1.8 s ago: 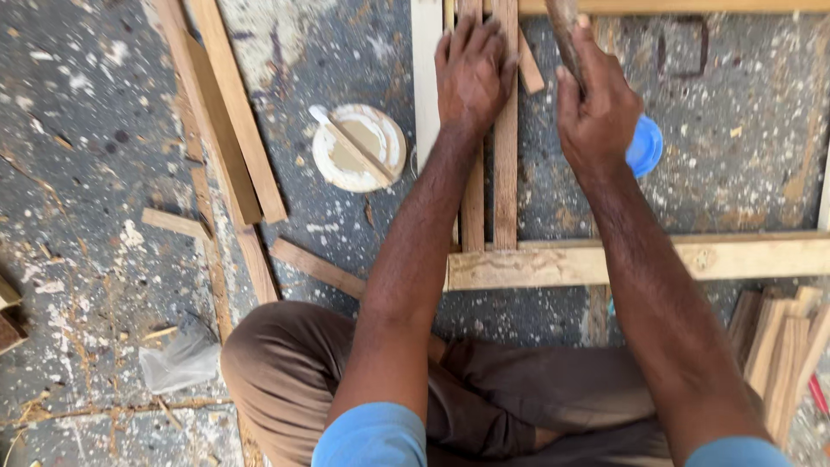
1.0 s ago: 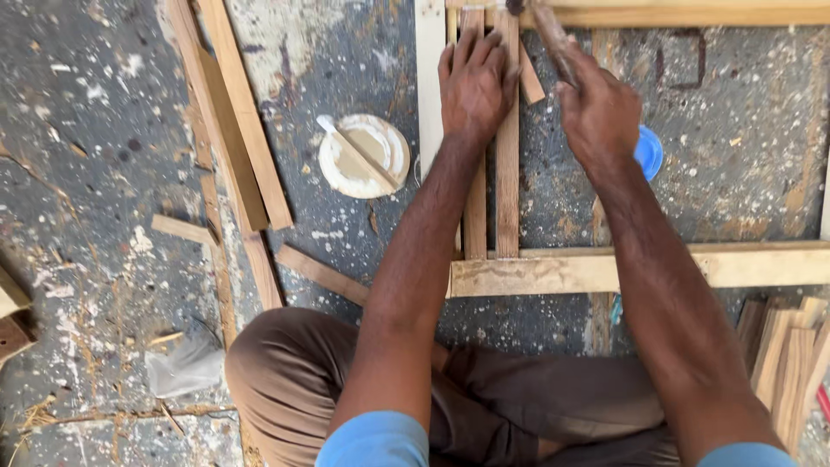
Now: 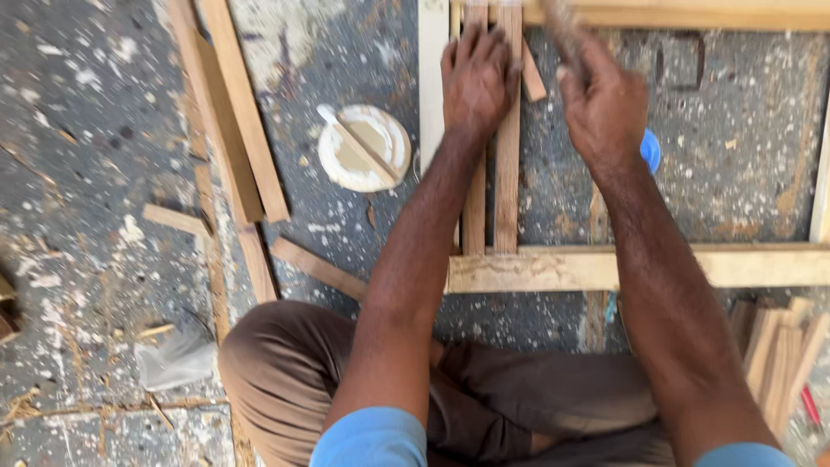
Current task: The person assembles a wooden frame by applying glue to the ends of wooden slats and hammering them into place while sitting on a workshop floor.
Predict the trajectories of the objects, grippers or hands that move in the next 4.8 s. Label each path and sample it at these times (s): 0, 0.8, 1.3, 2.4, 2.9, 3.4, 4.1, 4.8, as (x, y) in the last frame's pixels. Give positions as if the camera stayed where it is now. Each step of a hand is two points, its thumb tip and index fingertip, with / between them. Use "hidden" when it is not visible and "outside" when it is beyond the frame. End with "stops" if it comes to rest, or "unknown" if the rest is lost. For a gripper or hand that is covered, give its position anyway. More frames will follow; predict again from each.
hammer with wooden handle: (565, 36) (689, 238) (799, 224) (679, 229) (673, 229) (654, 232) (637, 231) (590, 55)
left hand: (515, 62)/(506, 44) (555, 149)/(557, 139) (685, 307)/(690, 301) (485, 9)/(480, 5) (473, 1)/(469, 4) (480, 7)/(480, 22) (492, 6)/(491, 14) (500, 7)/outside
right hand: (562, 72)/(571, 29) (673, 276)/(704, 232) (731, 307)/(782, 258) (667, 263)/(690, 224) (660, 266)/(680, 226) (645, 267)/(663, 229) (628, 266)/(648, 227) (583, 90)/(604, 50)

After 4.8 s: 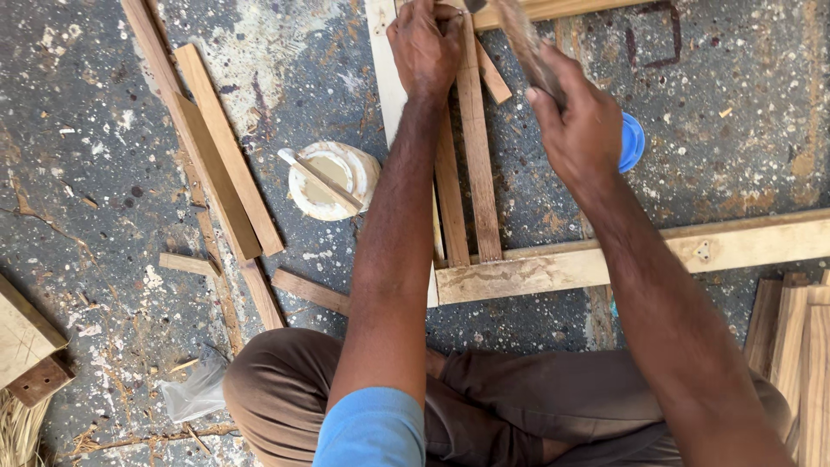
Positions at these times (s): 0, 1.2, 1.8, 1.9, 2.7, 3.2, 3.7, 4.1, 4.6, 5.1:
hammer with wooden handle: (532, 54) (503, 31) (511, 35) (507, 27) (526, 37) (507, 35) (503, 41) (513, 32) (655, 286) (727, 296)
left hand: (453, 18)/(446, 6) (482, 72)/(460, 45) (482, 75)/(461, 51) (483, 68)/(462, 42) (483, 68)/(464, 46) (483, 62)/(463, 36) (484, 71)/(464, 51) (487, 58)/(466, 36) (486, 64)/(473, 8) (455, 193)/(445, 192)
right hand: (532, 89)/(544, 48) (512, 63)/(514, 23) (513, 61)/(515, 21) (519, 56)/(521, 19) (520, 65)/(522, 31) (514, 70)/(520, 34) (520, 73)/(529, 30) (531, 72)/(536, 23) (652, 300)/(668, 264) (716, 299)/(740, 274)

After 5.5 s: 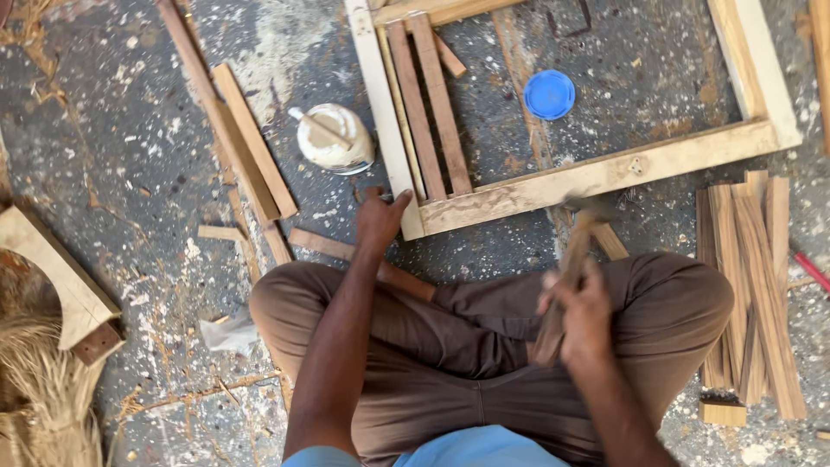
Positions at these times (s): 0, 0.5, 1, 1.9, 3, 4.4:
hammer with wooden handle: (568, 275) (513, 324) stops
short reddish wooden spacer block: (449, 56) (449, 56) (440, 49) (537, 153) (504, 170) (487, 213)
left hand: (408, 193)/(378, 191) (419, 182)/(392, 184) (409, 185)/(382, 188) (418, 188)/(397, 185) (416, 174)/(398, 178) (366, 135)/(294, 134)
right hand: (547, 279)/(562, 256) (511, 259)/(528, 254) (450, 68)/(470, 44) (554, 188)/(556, 185) (526, 195)/(529, 184) (742, 276)/(761, 276)

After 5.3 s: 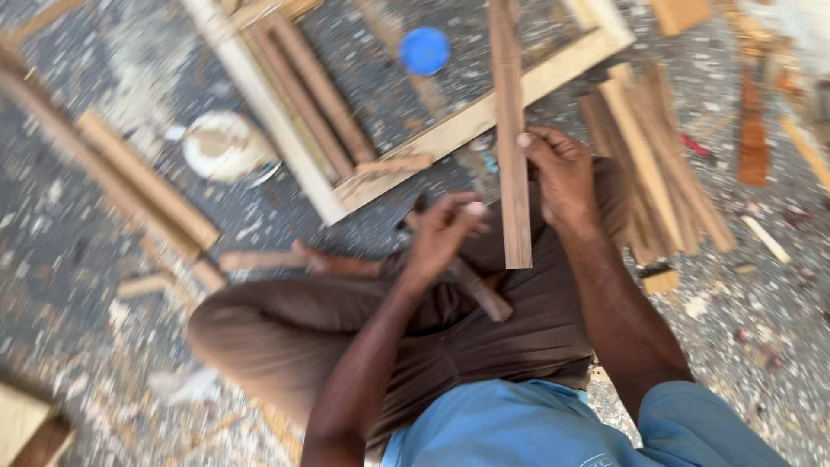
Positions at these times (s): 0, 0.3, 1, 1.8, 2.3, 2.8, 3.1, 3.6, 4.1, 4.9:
thin glue applicator stick: (205, 138) (205, 138) (205, 138) (205, 138) hidden hidden hidden hidden hidden (222, 133)
brown wooden slat: (510, 130) (425, 158) (423, 146) (420, 157) (430, 180) (438, 192) (436, 185) (336, 163) (276, 171) (220, 200)
left hand: (473, 213)/(475, 198) (453, 198)/(452, 198) (451, 211)/(435, 209) (423, 185)/(434, 186) (419, 169)/(432, 163) (421, 181)/(431, 181) (430, 175)/(432, 158) (364, 170)/(354, 157) (324, 177)/(291, 180) (265, 143)/(190, 166)
right hand: (522, 139)/(519, 133) (456, 166)/(457, 135) (407, 172)/(383, 158) (446, 143)/(438, 132) (458, 184)/(454, 164) (464, 189)/(459, 186) (475, 176)/(456, 159) (398, 203)/(390, 177) (408, 200)/(400, 184) (232, 157)/(219, 130)

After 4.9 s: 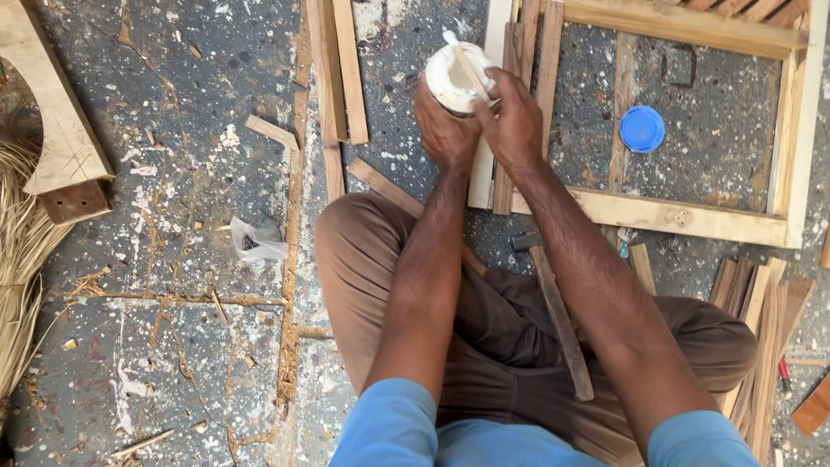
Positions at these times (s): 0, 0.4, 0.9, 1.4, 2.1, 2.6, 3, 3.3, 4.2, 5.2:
white glue jar: (460, 79) (479, 72) (491, 71) (491, 72) (490, 73) (487, 69) (498, 67) (501, 72) (499, 73) (449, 85)
thin glue applicator stick: (469, 70) (573, 57) (564, 98) (560, 89) (552, 108) (555, 123) (580, 97) (546, 95) hidden (668, 190)
left hand: (486, 103)/(417, 72) (508, 104)/(452, 60) (518, 112)/(481, 64) (514, 111)/(483, 64) (513, 113)/(479, 65) (515, 108)/(474, 57) (520, 110)/(473, 55) (522, 109)/(477, 57) (521, 117)/(480, 59) (475, 101)/(406, 84)
right hand: (475, 97)/(487, 69) (620, 71)/(613, 66) (604, 108)/(573, 104) (590, 100)/(582, 91) (591, 119)/(571, 115) (582, 136)/(573, 127) (598, 115)/(596, 100) (565, 99)/(570, 97) (516, 77)/(529, 83) (683, 201)/(672, 200)

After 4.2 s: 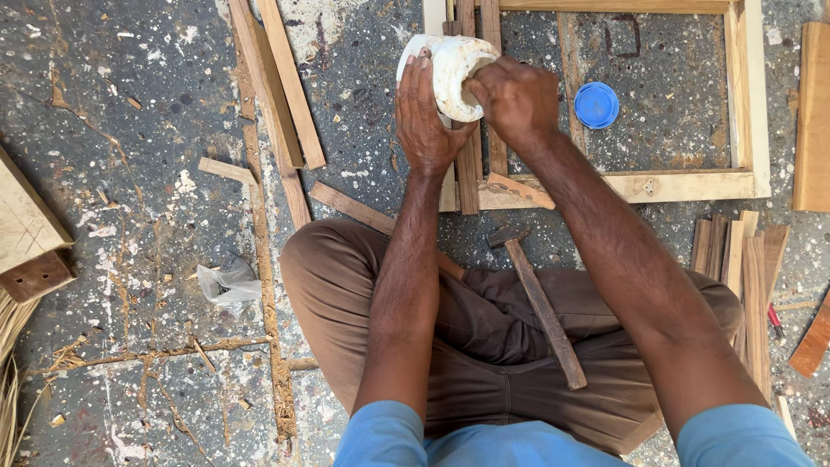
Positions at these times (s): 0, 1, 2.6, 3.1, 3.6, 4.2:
white glue jar: (447, 75) (402, 93) stops
thin glue applicator stick: hidden (615, 168) (620, 169) (621, 193) (612, 187) (606, 170)
brown wooden slat: (467, 143) (467, 143) (506, 111) hidden hidden (585, 156)
left hand: (477, 115)/(425, 65) (430, 106)/(356, 99) (497, 127)/(507, 128) unknown
right hand: (463, 77)/(478, 82) (643, 175)/(633, 176) (647, 186)/(637, 186) (637, 188)/(627, 187) stops

